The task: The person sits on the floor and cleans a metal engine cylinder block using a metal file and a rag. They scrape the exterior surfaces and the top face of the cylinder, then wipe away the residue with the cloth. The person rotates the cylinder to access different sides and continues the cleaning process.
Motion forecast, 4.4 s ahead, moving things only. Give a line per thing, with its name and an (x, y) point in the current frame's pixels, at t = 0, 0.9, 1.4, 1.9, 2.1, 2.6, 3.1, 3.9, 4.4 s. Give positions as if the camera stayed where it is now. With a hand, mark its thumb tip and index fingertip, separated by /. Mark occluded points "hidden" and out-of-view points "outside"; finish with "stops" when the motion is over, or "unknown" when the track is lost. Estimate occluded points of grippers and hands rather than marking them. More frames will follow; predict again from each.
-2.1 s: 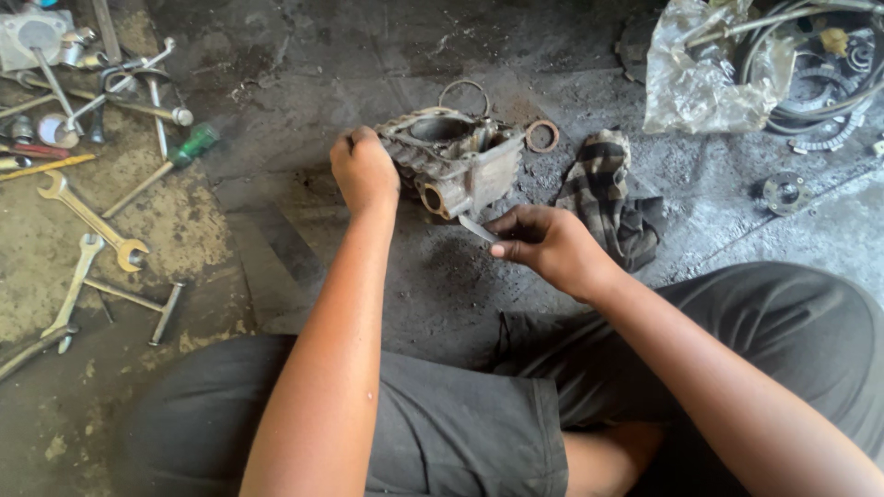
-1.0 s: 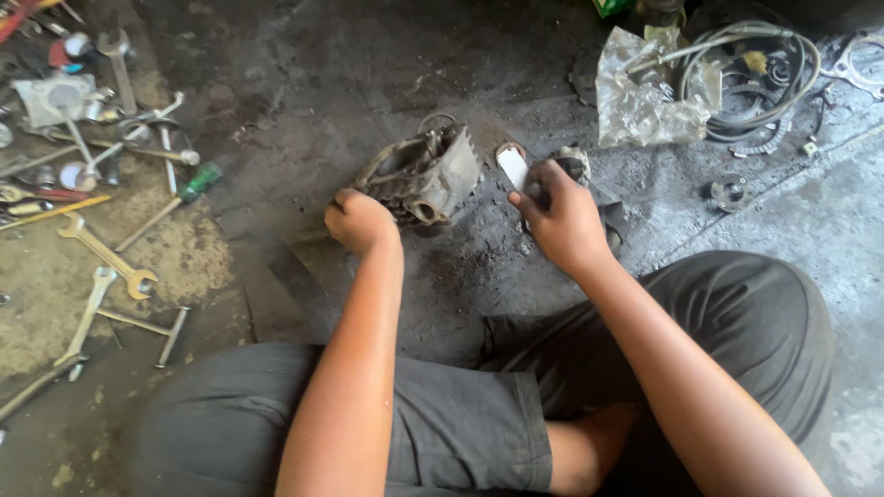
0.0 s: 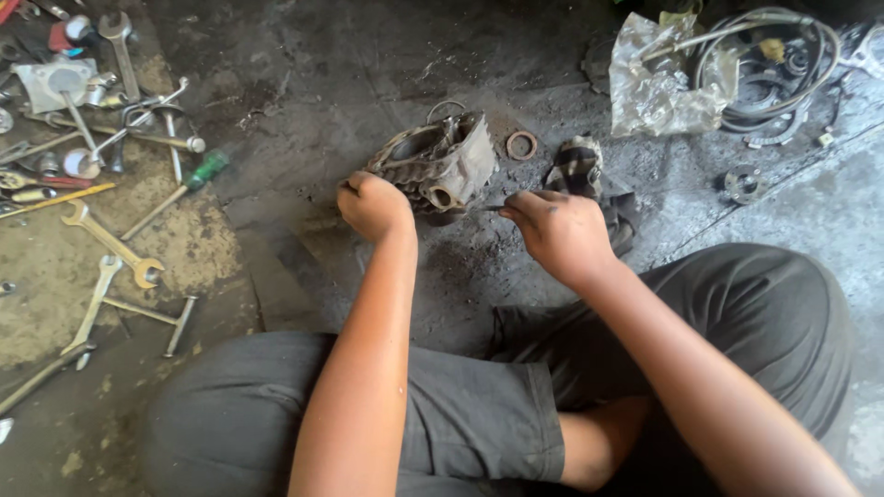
right hand: (504, 212)/(511, 205) (507, 208)/(517, 200) (505, 206)/(513, 198) (514, 213)/(520, 208) (506, 207)/(504, 218) (507, 210)/(510, 215) (504, 206)/(510, 211) (500, 213)/(508, 215) (496, 208)/(500, 220)

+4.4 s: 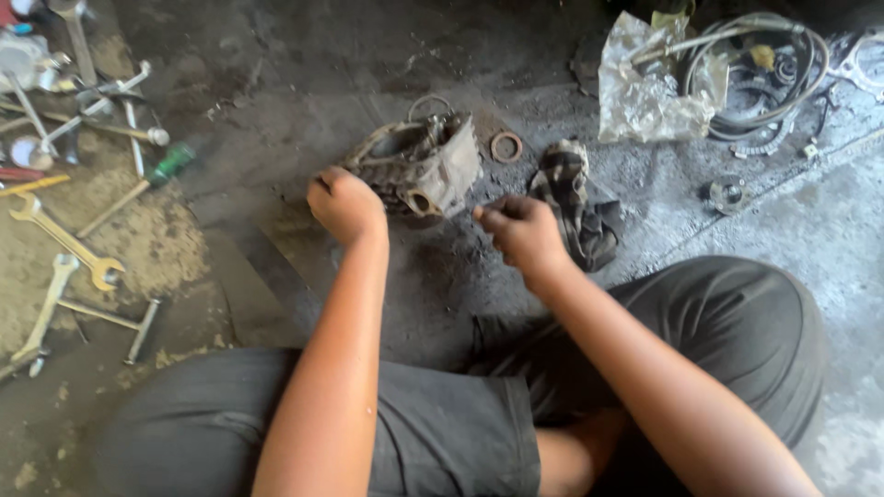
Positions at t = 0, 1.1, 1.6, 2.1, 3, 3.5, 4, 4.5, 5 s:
flat metal file blade: hidden (472, 214) (471, 194) (474, 210) (469, 205) (469, 180) (469, 184) (466, 195) (452, 196)
left hand: (326, 170)/(339, 176) (328, 149)/(340, 157) (325, 153)/(340, 160) (324, 153)/(336, 158) (323, 151)/(334, 156) (321, 142)/(337, 149) (330, 157)/(344, 165) (332, 154)/(345, 156) (334, 149)/(348, 152)
right hand: (477, 210)/(481, 221) (477, 230)/(478, 215) (466, 208)/(473, 198) (468, 221)/(471, 208) (463, 216)/(465, 201) (468, 196)/(470, 185) (472, 207)/(470, 193) (463, 216)/(463, 201) (456, 215)/(452, 196)

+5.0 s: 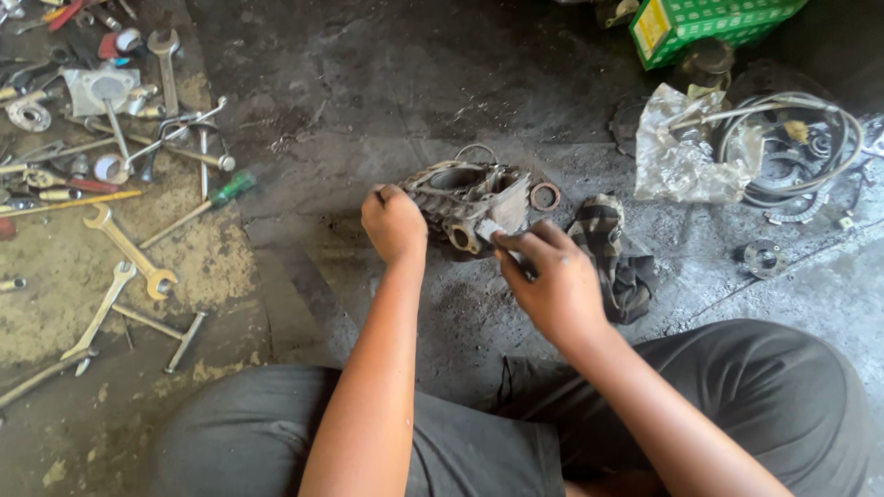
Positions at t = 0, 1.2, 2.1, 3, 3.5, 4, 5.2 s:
finned metal engine cylinder block: (466, 203) (496, 203) (516, 208) (522, 207) (500, 203) (525, 208) (525, 222)
flat metal file blade: (499, 239) (557, 242) (518, 246) (561, 260) hidden hidden hidden
left hand: (385, 186)/(395, 190) (432, 165)/(412, 159) (477, 189)/(471, 190) (485, 188)/(461, 167) (436, 170)/(459, 169) (466, 181)/(455, 198) (526, 192)/(503, 196)
right hand: (502, 257)/(499, 239) (563, 255)/(567, 244) (521, 257)/(531, 244) (557, 273)/(569, 259) (582, 230)/(591, 219) (589, 197)/(585, 204) (587, 218)/(591, 246)

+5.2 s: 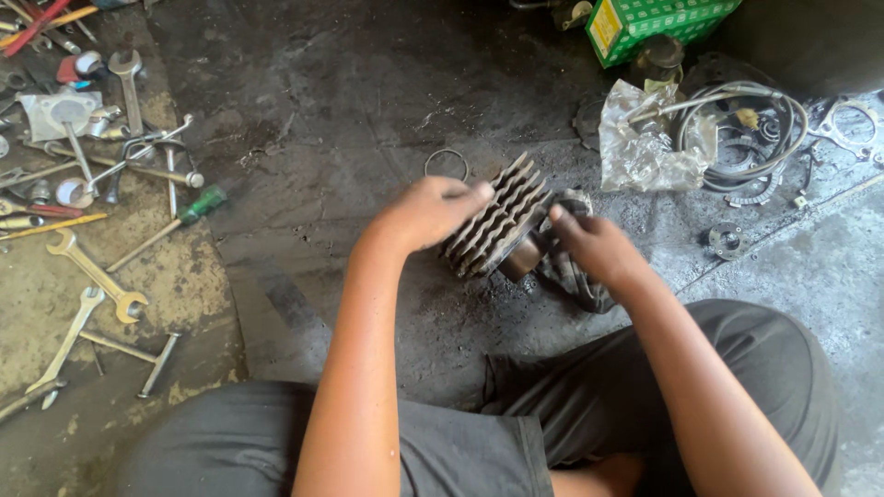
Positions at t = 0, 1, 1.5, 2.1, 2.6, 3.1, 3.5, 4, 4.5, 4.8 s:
finned metal engine cylinder block: (495, 221) (482, 234) (483, 234) (483, 231) (485, 228) (491, 227) (484, 234) (499, 234) stops
flat metal file blade: hidden (549, 296) hidden hidden (540, 290) (540, 241) (540, 192) (540, 203) hidden hidden
left hand: (490, 191)/(470, 197) (489, 179)/(487, 178) (483, 191)/(458, 178) (502, 194)/(472, 173) (504, 187)/(472, 147) (501, 179)/(456, 147) (493, 176)/(471, 175) (495, 193)/(471, 168) stops
right hand: (553, 213)/(561, 240) (526, 218)/(528, 253) (537, 226)/(519, 243) (534, 224)/(525, 226) (541, 212)/(527, 229) (547, 194)/(518, 216) (545, 204)/(563, 185) (551, 212)/(553, 209) (554, 251)/(544, 251) (571, 238)/(556, 237)

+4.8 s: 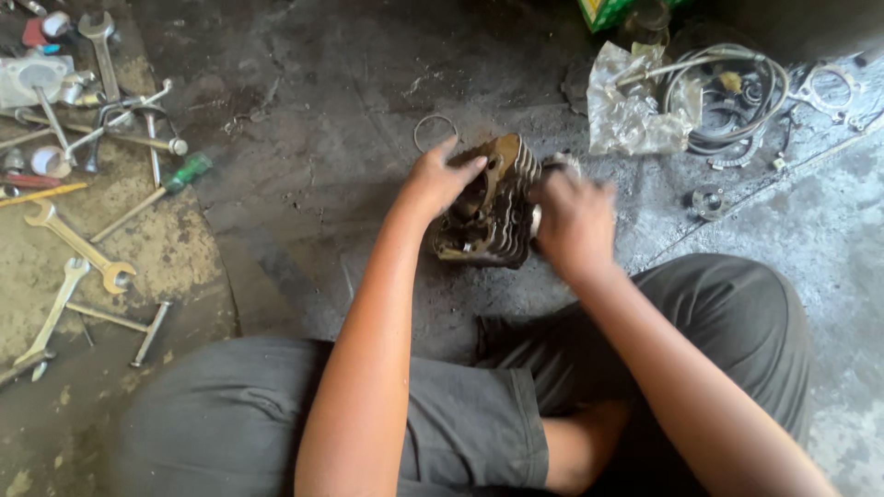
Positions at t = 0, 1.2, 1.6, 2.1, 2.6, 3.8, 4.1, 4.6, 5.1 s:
finned metal engine cylinder block: (485, 203) (482, 200) (487, 197) (492, 196) (496, 190) (254, 192) (261, 172) (275, 189) (284, 190)
flat metal file blade: hidden hidden hidden (620, 165) (580, 181) (600, 223) stops
dark checkered rag: (559, 173) (559, 173) (559, 173) (559, 173) (559, 173) (531, 251) (447, 321) (410, 327) (429, 285)
left hand: (483, 162)/(450, 138) (483, 156)/(451, 130) (480, 150)/(450, 132) (510, 142)/(474, 129) (518, 158)/(464, 109) (183, 140)/(163, 144) (194, 133)/(182, 138) (228, 139)/(212, 145) (237, 143)/(221, 152)
right hand: (553, 198)/(539, 198) (556, 229)/(544, 199) (564, 210)/(558, 197) (625, 157)/(609, 160) (585, 176)/(576, 173) (547, 238)/(551, 232) (458, 341)/(442, 316) (448, 318)/(433, 300) (457, 296)/(450, 279)

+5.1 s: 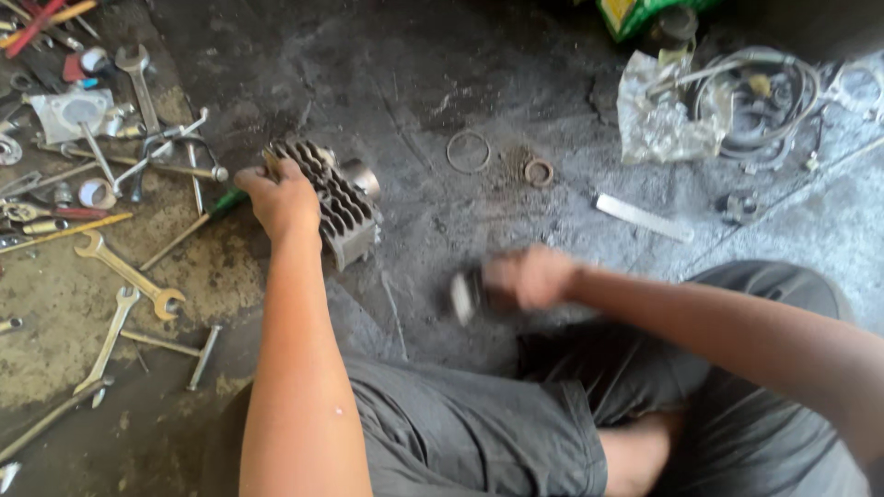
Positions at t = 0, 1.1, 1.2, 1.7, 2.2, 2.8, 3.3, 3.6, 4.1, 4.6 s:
dark checkered rag: (479, 287) (551, 276) (563, 228) (479, 275) (432, 263) (457, 163) (448, 192) (474, 184) (410, 162) (421, 143)
thin metal ring: (468, 150) (468, 150) (468, 150) (468, 150) (468, 150) (480, 127) (498, 100) stops
left hand: (281, 158)/(265, 168) (285, 160)/(259, 160) (288, 162)/(260, 162) (286, 157)/(253, 153) (281, 164)/(259, 163) (280, 166)/(264, 167) (278, 160)/(267, 164) (286, 166)/(273, 167) (280, 163)/(272, 169) (285, 162)/(284, 168)
right hand: (497, 297)/(488, 281) (578, 269)/(565, 267) (586, 234)/(565, 224) (507, 270)/(485, 266) (483, 283)/(450, 260) (486, 180)/(472, 168) (505, 226)/(487, 208) (524, 196)/(511, 175) (446, 178)/(433, 164) (481, 163)/(461, 147)

